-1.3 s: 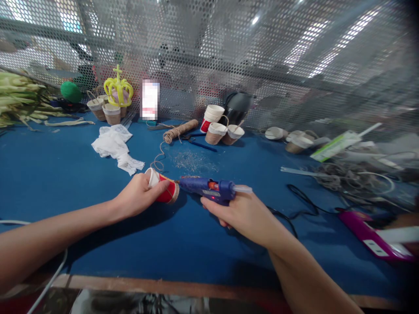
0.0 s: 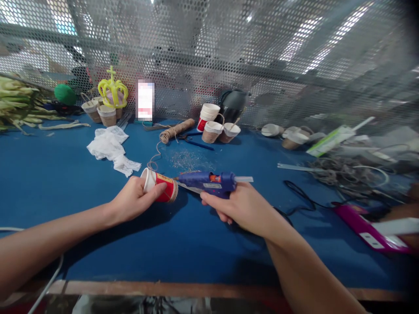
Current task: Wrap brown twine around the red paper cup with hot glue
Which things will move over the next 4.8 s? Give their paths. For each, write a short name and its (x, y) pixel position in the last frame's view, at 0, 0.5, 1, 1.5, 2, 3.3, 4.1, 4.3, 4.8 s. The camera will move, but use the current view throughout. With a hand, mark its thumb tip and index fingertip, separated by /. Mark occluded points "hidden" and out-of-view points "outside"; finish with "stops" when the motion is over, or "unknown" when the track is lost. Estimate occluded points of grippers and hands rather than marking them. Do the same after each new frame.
red and white paper cup: (160, 186) (162, 186) (161, 186) (161, 186) (157, 184) (142, 195) (154, 196) (155, 195) (159, 195)
blue hot glue gun: (209, 182) (209, 183) (208, 183) (210, 186) (212, 187) (213, 161) stops
brown twine strand: (155, 158) (155, 158) (155, 158) (155, 158) (155, 158) (132, 158) (163, 163) stops
left hand: (210, 190)/(201, 204) (212, 191)/(195, 204) (210, 189)/(196, 203) (212, 188)/(208, 200) (210, 181)/(205, 196) (207, 179)/(207, 201) (210, 182)/(199, 204) (212, 184)/(201, 205) (209, 190)/(198, 214)
right hand: (246, 196)/(255, 211) (247, 197)/(254, 211) (246, 198)/(254, 212) (249, 202)/(258, 217) (251, 204)/(257, 216) (203, 196)/(207, 192) (221, 178)/(227, 183) (222, 178)/(228, 184) (223, 182)/(229, 188)

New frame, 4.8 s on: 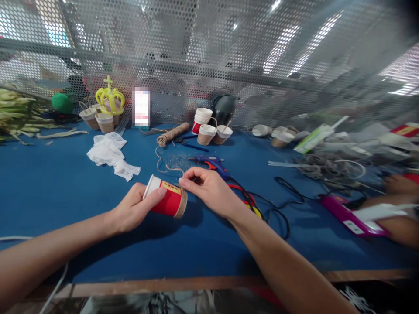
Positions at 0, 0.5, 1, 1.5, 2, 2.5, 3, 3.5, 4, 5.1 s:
red and white paper cup: (166, 197) (167, 198) (164, 195) (161, 188) (153, 180) (161, 177) (151, 177) (135, 185) (140, 186) (147, 196)
brown twine strand: (170, 170) (171, 170) (162, 164) (158, 162) (155, 160) (161, 163) (153, 159) (145, 158) (146, 161) (148, 162)
left hand: (211, 190)/(203, 213) (210, 196)/(207, 216) (208, 197)/(209, 215) (212, 183)/(219, 187) (209, 182)/(213, 182) (210, 178)/(215, 179) (208, 181)/(211, 180) (203, 180)/(210, 183) (207, 186)/(211, 187) (208, 197)/(209, 201)
right hand: (224, 182)/(229, 188) (225, 183)/(229, 190) (228, 177)/(234, 190) (225, 186)/(231, 194) (220, 185)/(224, 185) (219, 182)/(224, 178) (214, 185)/(219, 187) (211, 195)/(219, 198) (219, 186)/(222, 183) (216, 192)/(197, 189)

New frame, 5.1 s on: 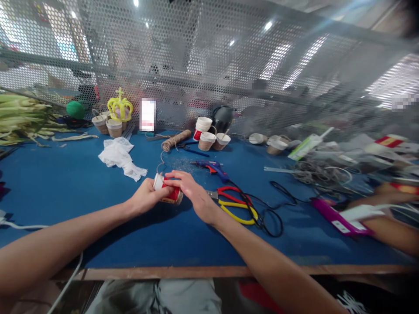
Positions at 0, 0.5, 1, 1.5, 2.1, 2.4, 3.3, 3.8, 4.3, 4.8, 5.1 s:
blue hot glue gun: (213, 167) (213, 167) (212, 159) (213, 159) (208, 180) (209, 182) (210, 184) (210, 185) (210, 186) stops
left hand: (219, 193)/(219, 196) (219, 190)/(220, 192) (218, 191)/(219, 196) (217, 188)/(218, 191) (214, 183)/(216, 187) stops
right hand: (228, 187)/(210, 185) (266, 157)/(263, 164) (257, 170)/(259, 167) (248, 171)/(246, 172) (241, 188)/(256, 201) (242, 189)/(253, 201) (245, 190)/(253, 201) (246, 192)/(253, 201) (247, 192)/(255, 202) (246, 195)/(259, 205) (245, 195)/(257, 205)

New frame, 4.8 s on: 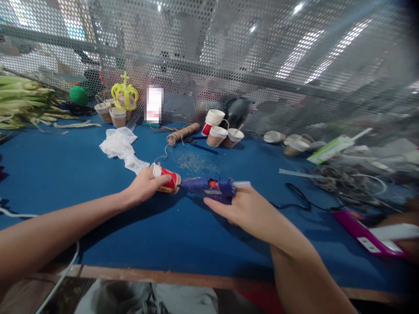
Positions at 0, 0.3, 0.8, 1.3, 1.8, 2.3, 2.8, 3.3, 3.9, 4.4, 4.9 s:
right hand: (253, 198)/(268, 211) (252, 198)/(266, 212) (251, 195)/(265, 209) (251, 193)/(256, 204) (252, 196)/(261, 207) (251, 197)/(260, 208) (250, 197)/(255, 206) (250, 197)/(261, 209) (252, 193)/(261, 205) (251, 192)/(256, 202) (250, 191)/(253, 201)

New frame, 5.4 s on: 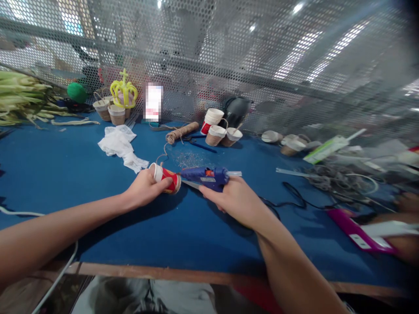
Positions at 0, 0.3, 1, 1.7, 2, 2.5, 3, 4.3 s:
blue hot glue gun: (206, 176) (204, 175) (207, 176) (208, 175) (209, 177) (211, 180) (210, 184) (208, 175)
right hand: (247, 187)/(257, 201) (245, 187)/(259, 203) (245, 187)/(254, 202) (247, 188)/(256, 201) (249, 189)/(252, 196) (252, 193)/(264, 206) (252, 197)/(270, 213) (248, 188)/(257, 202)

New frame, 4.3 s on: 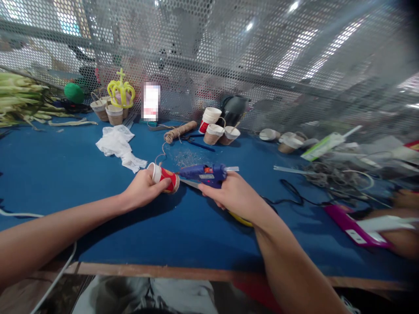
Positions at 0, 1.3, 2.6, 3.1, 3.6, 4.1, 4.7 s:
red and white paper cup: (164, 179) (167, 180) (180, 190) (182, 188) (181, 186) (178, 185) (174, 170)
blue hot glue gun: (205, 174) (208, 155) hidden (226, 157) stops
brown twine strand: (162, 154) (162, 154) (196, 164) (193, 155) (188, 155) (184, 156) (181, 151)
left hand: (216, 181)/(214, 190) (222, 190)/(219, 199) (234, 202)/(232, 205) (232, 205)/(225, 210) (231, 204)/(226, 212) (228, 200)/(223, 207) (225, 194)/(230, 188)
right hand: (245, 186)/(254, 200) (253, 159)/(253, 169) (240, 163)/(237, 165) (236, 168)/(233, 170) (231, 172)/(228, 176) (227, 174)/(225, 177) (237, 174)/(241, 179)

